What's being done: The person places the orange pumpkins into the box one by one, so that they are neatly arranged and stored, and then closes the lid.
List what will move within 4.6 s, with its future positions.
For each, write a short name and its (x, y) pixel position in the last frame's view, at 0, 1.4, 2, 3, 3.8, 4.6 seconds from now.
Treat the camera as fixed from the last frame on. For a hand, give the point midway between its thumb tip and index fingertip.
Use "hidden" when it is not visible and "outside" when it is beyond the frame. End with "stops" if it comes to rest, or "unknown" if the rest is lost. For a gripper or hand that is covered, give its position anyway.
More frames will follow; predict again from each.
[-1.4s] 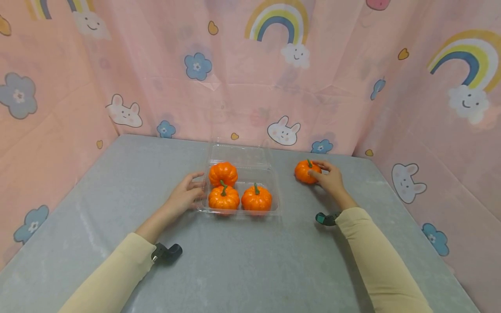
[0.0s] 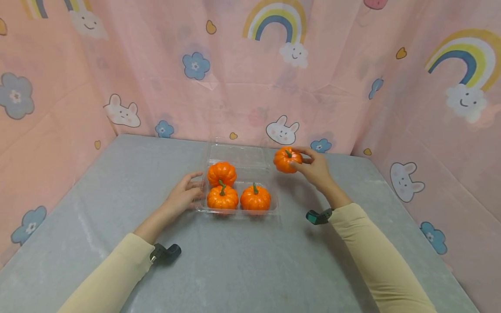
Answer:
small orange pumpkin: (287, 160) (260, 168) (258, 172) (257, 174) stops
right hand: (298, 155) (269, 166) (267, 172) (266, 173) (264, 177) (272, 160)

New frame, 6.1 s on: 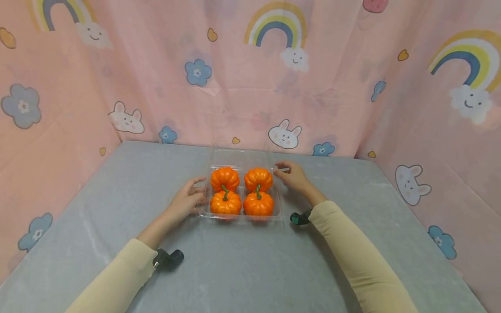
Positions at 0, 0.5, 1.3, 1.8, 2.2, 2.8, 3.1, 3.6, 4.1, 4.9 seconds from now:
clear plastic hinged box lid: (242, 156) (243, 144) (245, 141) (245, 163) (243, 176) (243, 187) (243, 189) stops
left hand: (212, 186) (212, 186) (212, 186) (211, 186) (204, 185) (207, 198) (208, 200) stops
right hand: (281, 168) (282, 165) (284, 168) (288, 177) (289, 180) (292, 188) (290, 199) (289, 204) stops

